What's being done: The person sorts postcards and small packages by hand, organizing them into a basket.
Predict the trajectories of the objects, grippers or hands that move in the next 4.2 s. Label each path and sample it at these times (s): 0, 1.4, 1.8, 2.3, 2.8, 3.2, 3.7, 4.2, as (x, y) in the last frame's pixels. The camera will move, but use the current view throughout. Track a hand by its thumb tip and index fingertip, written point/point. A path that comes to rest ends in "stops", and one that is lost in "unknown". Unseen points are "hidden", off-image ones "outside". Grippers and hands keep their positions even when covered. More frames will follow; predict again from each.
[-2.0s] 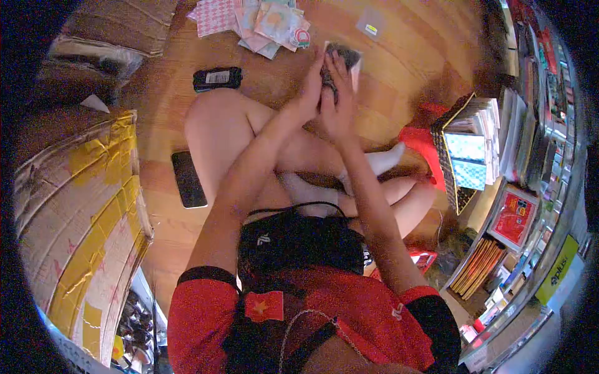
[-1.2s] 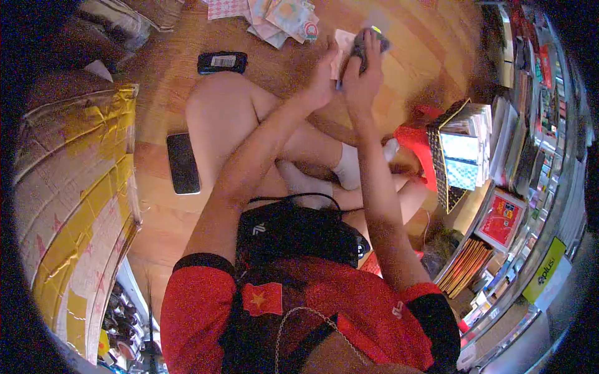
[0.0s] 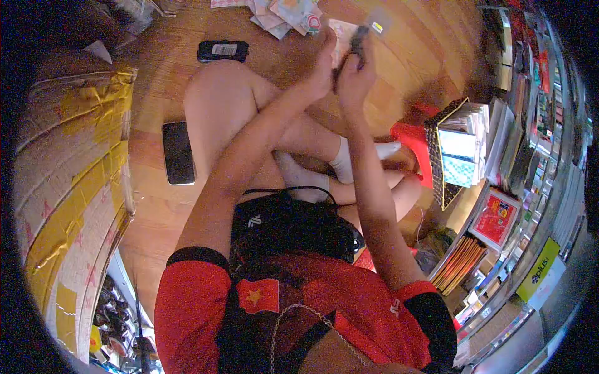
dark gray cloth: (358, 45) (361, 47) (359, 40) (353, 51) (350, 54) (355, 40) (349, 35) (339, 37)
pink packet with blue hang tab and white back: (342, 40) (338, 38) (337, 42) (342, 44) (345, 47) (339, 65) (332, 59) (326, 21)
left hand: (330, 31)/(357, 39) (317, 29)/(358, 37) (321, 25)/(349, 29) (325, 32)/(358, 41) (333, 31)/(355, 41) (336, 35)/(356, 38) (324, 22)/(346, 19) (317, 22)/(328, 22)
right hand: (353, 56)/(359, 33) (337, 68)/(338, 40) (349, 43)/(363, 22) (356, 54)/(360, 32) (351, 57)/(357, 39) (356, 42)/(356, 21) (340, 36)/(337, 11) (320, 53)/(322, 30)

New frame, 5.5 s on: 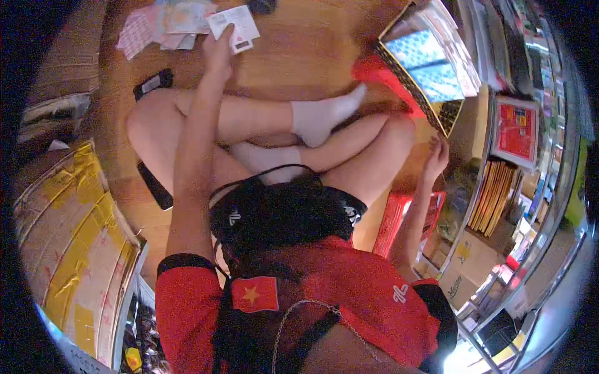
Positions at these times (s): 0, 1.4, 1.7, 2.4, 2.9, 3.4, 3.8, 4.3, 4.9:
pink packet with blue hang tab and white back: (234, 27) (226, 31) (236, 29) (234, 14) (228, 11) (160, 7) (419, 143) (445, 76) (401, 38)
yellow and black woven basket of packets: (431, 65) hidden hidden (395, 57) (350, 54) (320, 46) (331, 37) stops
red plastic stool: (386, 80) hidden hidden (364, 75) (314, 78) (296, 78) (281, 78) stops
left hand: (231, 27)/(233, 25) (220, 32)/(218, 29) (230, 30)/(228, 28) (223, 20)/(216, 17) (219, 12)/(217, 12) (152, 35)/(145, 27) (387, 141)/(412, 136) (378, 113)/(405, 93) (376, 108)/(395, 93)

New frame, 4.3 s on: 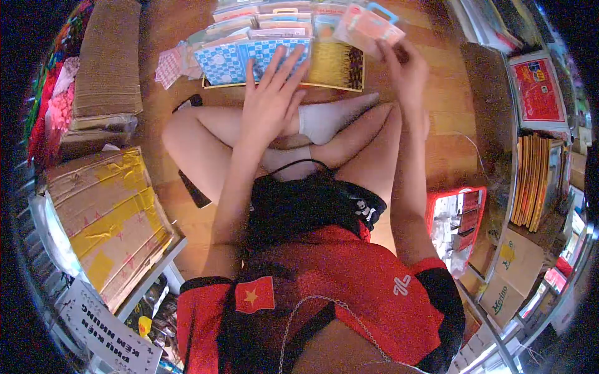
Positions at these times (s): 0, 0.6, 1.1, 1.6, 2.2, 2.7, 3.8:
pink packet with blue hang tab and white back: (369, 30) (332, 21) (333, 21) (325, 19) (325, 19) (325, 19) hidden
clear packet with round red logo: hidden hidden hidden hidden (207, 53) (265, 2) (320, 37)
left hand: (304, 90)/(316, 62) (300, 87)/(311, 67) (312, 109)/(331, 95) (172, 68)/(170, 64) (196, 58)/(191, 59) outside (320, 18)/(315, 15)
right hand: (378, 44)/(384, 47) (341, 30)/(353, 29) (344, 32)/(361, 23) (333, 30)/(361, 15) (336, 33)/(363, 14) (368, 48)/(386, 34) (343, 47)/(338, 43)

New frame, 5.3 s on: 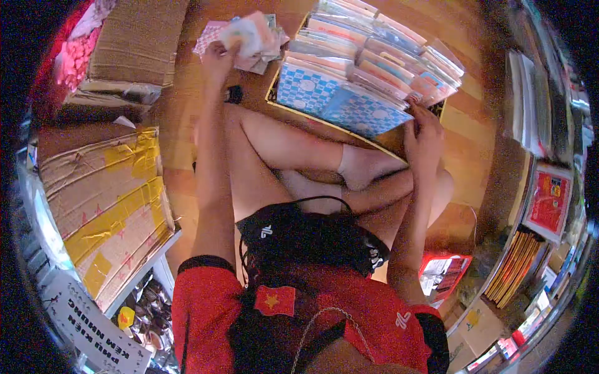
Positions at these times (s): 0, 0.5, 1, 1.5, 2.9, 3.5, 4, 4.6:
pastel packet with orange picture: (247, 36) (368, 43) (465, 128) (427, 89) (418, 91) (427, 93) hidden hidden
small peach-colored packet: hidden hidden hidden hidden hidden (227, 69) (247, 39) (187, 91)
left hand: (239, 45)/(227, 44) (369, 57)/(351, 24) (444, 158)/(446, 133) (423, 168)/(424, 153) (413, 135)/(408, 108) (370, 161)/(387, 142) (256, 45)/(241, 38) (240, 76)/(229, 59)
right hand: (411, 119)/(411, 102) (422, 120)/(422, 110) (469, 152)/(472, 153) (444, 112)/(449, 111) (430, 107)/(445, 106) (422, 109)/(442, 106) (423, 109)/(451, 101) (455, 134)/(477, 126)

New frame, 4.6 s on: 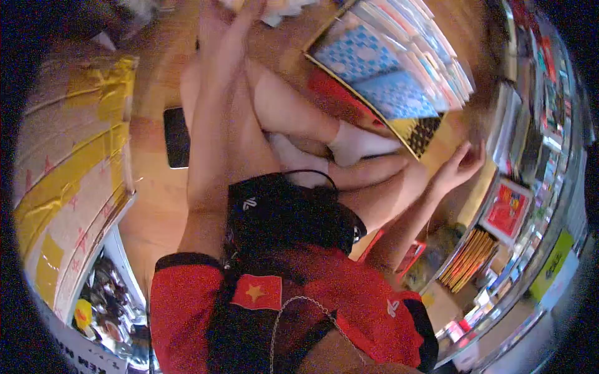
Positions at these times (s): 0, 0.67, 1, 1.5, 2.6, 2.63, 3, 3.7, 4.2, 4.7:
small peach-colored packet: (236, 4) (459, 136) (444, 101) (444, 102) (441, 102) (441, 102) (441, 102) (441, 102) hidden hidden
small white packet: hidden hidden hidden hidden outside outside outside (405, 166) (435, 114) (432, 107)
left hand: (314, 14)/outside (399, 161)/(412, 145) (397, 159)/(413, 145) (401, 162)/(410, 145) outside outside outside (399, 162)/(411, 165) (381, 124)/(409, 129) (364, 118)/(390, 122)
right hand: (464, 140)/(481, 140) (457, 143)/(461, 139) (443, 105)/(449, 105) (431, 104)/(457, 103) (425, 101)/(464, 106) (424, 101)/(464, 106) (428, 101)/(469, 106) (417, 162)/(417, 145) (442, 126)/(445, 126) (438, 116)/(444, 114)

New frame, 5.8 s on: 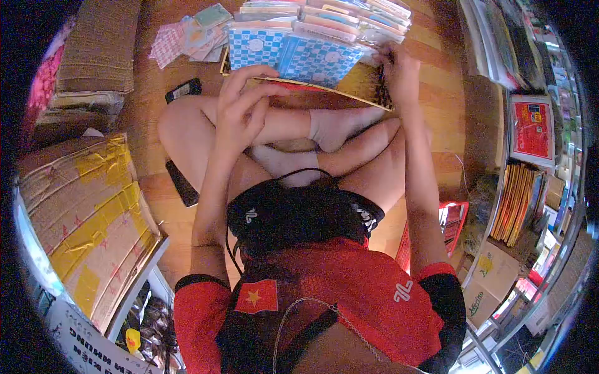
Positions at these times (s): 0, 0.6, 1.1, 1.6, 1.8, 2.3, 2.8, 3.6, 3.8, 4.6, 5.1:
pastel packet with orange and blue picture: (197, 36) (197, 36) (191, 34) (175, 47) (153, 51) (334, 72) (385, 55) (376, 52) (377, 49) stops
left hand: (263, 99)/(280, 90) (198, 56)/(203, 42) (199, 43)/(181, 40) (176, 47)/(162, 49) (151, 61)/(143, 65) (312, 98)/(297, 78) (357, 116)/(361, 94) (372, 103)/(369, 87) (377, 89)/(373, 64) (377, 89)/(370, 59) (379, 94)/(367, 80)
right hand: (379, 56)/(382, 48) (375, 54)/(389, 43) (372, 55)/(388, 42) (375, 55)/(390, 43) (376, 57)/(390, 42) (394, 92)/(404, 68) (390, 63)/(401, 68) (380, 63)/(398, 56) (377, 64)/(400, 57) (378, 62)/(396, 59) (374, 57)/(398, 47)

